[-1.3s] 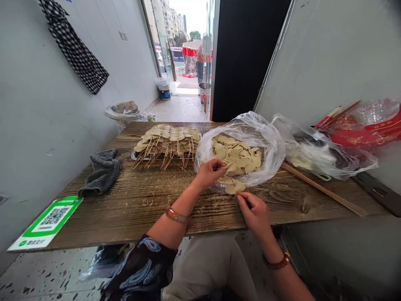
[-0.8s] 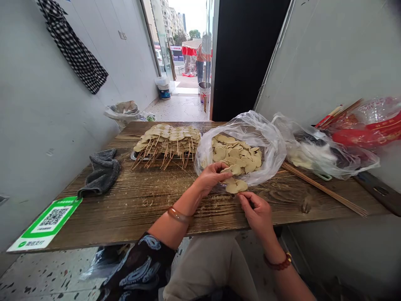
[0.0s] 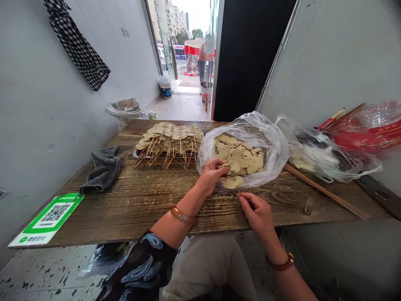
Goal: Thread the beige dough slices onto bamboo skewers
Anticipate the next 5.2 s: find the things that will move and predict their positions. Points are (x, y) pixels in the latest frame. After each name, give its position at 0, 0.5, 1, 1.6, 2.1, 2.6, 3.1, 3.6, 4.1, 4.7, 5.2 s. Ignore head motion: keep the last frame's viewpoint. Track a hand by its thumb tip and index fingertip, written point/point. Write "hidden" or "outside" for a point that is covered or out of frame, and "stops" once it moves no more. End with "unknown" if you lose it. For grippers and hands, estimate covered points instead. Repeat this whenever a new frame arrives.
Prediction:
bamboo skewer with dough slices: (233, 181) (236, 181) (235, 180) (247, 180) (250, 179) (250, 179) (242, 183) (233, 187) stops
beige dough slice: (232, 166) (237, 171) (237, 171) (246, 175) (251, 174) (250, 174) (241, 177) (232, 183) stops
left hand: (232, 168)/(226, 167) (239, 174)/(233, 171) (238, 172)/(235, 170) (234, 166)/(234, 166) (224, 169)/(228, 162) (225, 169)/(226, 169) (223, 161)/(221, 162) (217, 156)/(215, 155) (218, 157)/(217, 156) (223, 162)/(223, 161) (220, 159)/(219, 158)
right hand: (241, 197)/(237, 197) (243, 196)/(239, 196) (242, 197)/(237, 196) (251, 194)/(246, 192) (254, 194)/(248, 191) (253, 193)/(247, 191) (248, 197)/(243, 195) (242, 202)/(236, 201) stops

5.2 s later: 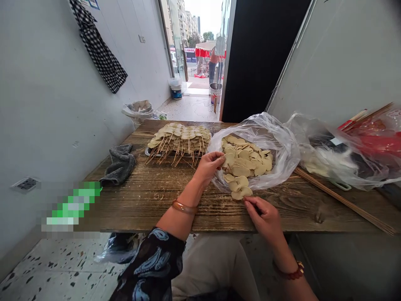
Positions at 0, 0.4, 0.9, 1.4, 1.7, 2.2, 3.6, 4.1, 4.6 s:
bamboo skewer with dough slices: (240, 187) (239, 187) (240, 186) (241, 185) (243, 184) (246, 183) (245, 181) (266, 178) (264, 177)
beige dough slice: (239, 183) (238, 183) (238, 182) (239, 181) (243, 180) (246, 180) (245, 182) (266, 178) (264, 178)
beige dough slice: (228, 159) (228, 159) (230, 161) (233, 163) (240, 170) (242, 170) (244, 171) (266, 169) (264, 169)
left hand: (227, 159)/(226, 158) (227, 158)/(226, 158) (230, 161)/(228, 160) (230, 164)/(231, 156) (239, 171)/(236, 156) (243, 174)/(241, 172) (246, 171)/(245, 173) (233, 160)/(234, 159) (234, 171)/(235, 168)
right hand: (247, 203)/(241, 202) (247, 203)/(242, 202) (247, 202)/(242, 201) (248, 200)/(242, 200) (249, 199)/(244, 198) (252, 198)/(247, 196) (250, 197)/(245, 198) (266, 196)/(261, 194) (265, 195)/(258, 193)

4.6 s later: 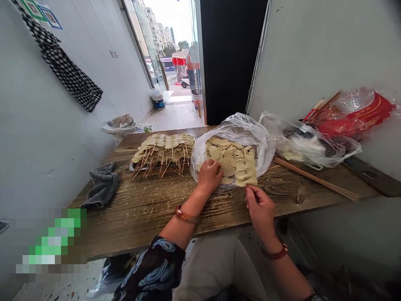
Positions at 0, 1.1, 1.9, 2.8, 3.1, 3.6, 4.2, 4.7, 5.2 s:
bamboo skewer with dough slices: (246, 173) (233, 181) (225, 186) stops
beige dough slice: (246, 174) (232, 182) (225, 188) stops
beige dough slice: (245, 166) (230, 174) (222, 180) stops
beige dough slice: (226, 169) (210, 159) (209, 158) (209, 158) (210, 159) (210, 161) (211, 162) stops
left hand: (220, 172)/(221, 169) (208, 162)/(204, 161) (202, 158)/(201, 157) (204, 159)/(203, 158) (207, 160)/(206, 159) (208, 160)/(206, 160) (207, 160)/(207, 161) (209, 161)/(208, 161) (211, 161)/(209, 161)
right hand: (249, 189)/(244, 188) (239, 196)/(236, 195) (235, 200)/(232, 201) stops

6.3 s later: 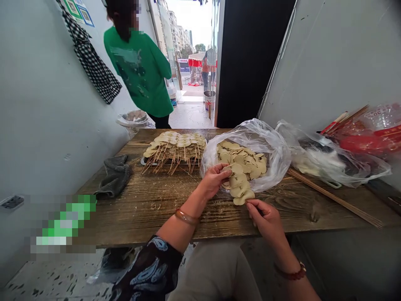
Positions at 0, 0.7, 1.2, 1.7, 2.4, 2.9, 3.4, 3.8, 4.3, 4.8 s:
bamboo skewer with dough slices: (239, 186) (240, 185) (238, 184) (232, 179) (246, 173) (245, 174) (240, 177) stops
beige dough slice: (240, 191) (240, 190) (240, 189) (232, 184) hidden hidden hidden hidden hidden hidden
beige dough slice: (238, 181) (238, 181) (237, 180) (229, 175) hidden hidden hidden hidden hidden hidden
beige dough slice: (235, 170) (237, 170) (235, 169) (227, 165) hidden hidden hidden hidden hidden hidden
left hand: (233, 172)/(231, 167) (230, 168)/(232, 170) (234, 171)/(235, 170) (228, 166)/(228, 165) (246, 185)/(245, 184) (250, 190)/(247, 191) (244, 179)/(242, 178) (246, 181)/(245, 175) (251, 190)/(248, 180) (245, 181)/(242, 175)
right hand: (248, 204)/(243, 205) (249, 203)/(244, 205) (247, 202)/(242, 203) (244, 205)/(239, 205) (251, 199)/(247, 197) (251, 198)/(247, 198) (249, 199)/(245, 200) (248, 199)/(245, 202) stops

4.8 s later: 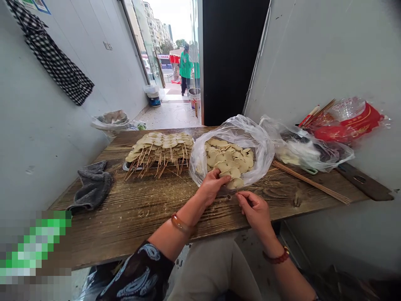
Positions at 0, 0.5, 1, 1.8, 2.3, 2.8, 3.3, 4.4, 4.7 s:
bamboo skewer with dough slices: (231, 175) (231, 174) (228, 175) (181, 136) (180, 141) stops
few bamboo skewers: hidden hidden hidden hidden hidden hidden (290, 168) (248, 187) (248, 188)
left hand: (234, 177)/(231, 172) (234, 179)/(233, 173) (225, 177)/(225, 169) (229, 180)/(230, 179) unknown
right hand: (239, 196)/(236, 200) (239, 196)/(236, 198) (236, 201)/(234, 200) (182, 147)/(185, 152) (181, 147)/(183, 154) (185, 147)/(191, 157) (294, 165)/(288, 168) (271, 183)/(265, 180) (274, 186)/(267, 184)

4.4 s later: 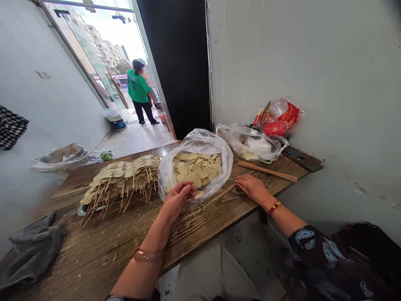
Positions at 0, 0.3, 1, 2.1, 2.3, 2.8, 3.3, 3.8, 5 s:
single bamboo skewer: (224, 192) (225, 194) (232, 198) (231, 209) (222, 227) (208, 198) (208, 195) (209, 195) (204, 196)
few bamboo skewers: (221, 193) (221, 194) (236, 186) stops
left hand: (190, 186)/(192, 183) (191, 188)/(191, 186) (191, 195)/(190, 194) (229, 203)/(230, 201) (213, 210)/(214, 213) (189, 189)/(192, 189) (190, 190)/(190, 185) (192, 191)/(193, 189) (186, 183)/(185, 184)
right hand: (237, 184)/(233, 183) (239, 186)/(235, 186) (243, 183)/(239, 182) (253, 228)/(250, 227) (238, 243)/(236, 243) (211, 206)/(210, 208) (212, 205)/(210, 206) (213, 204)/(211, 204) (207, 203)/(205, 203)

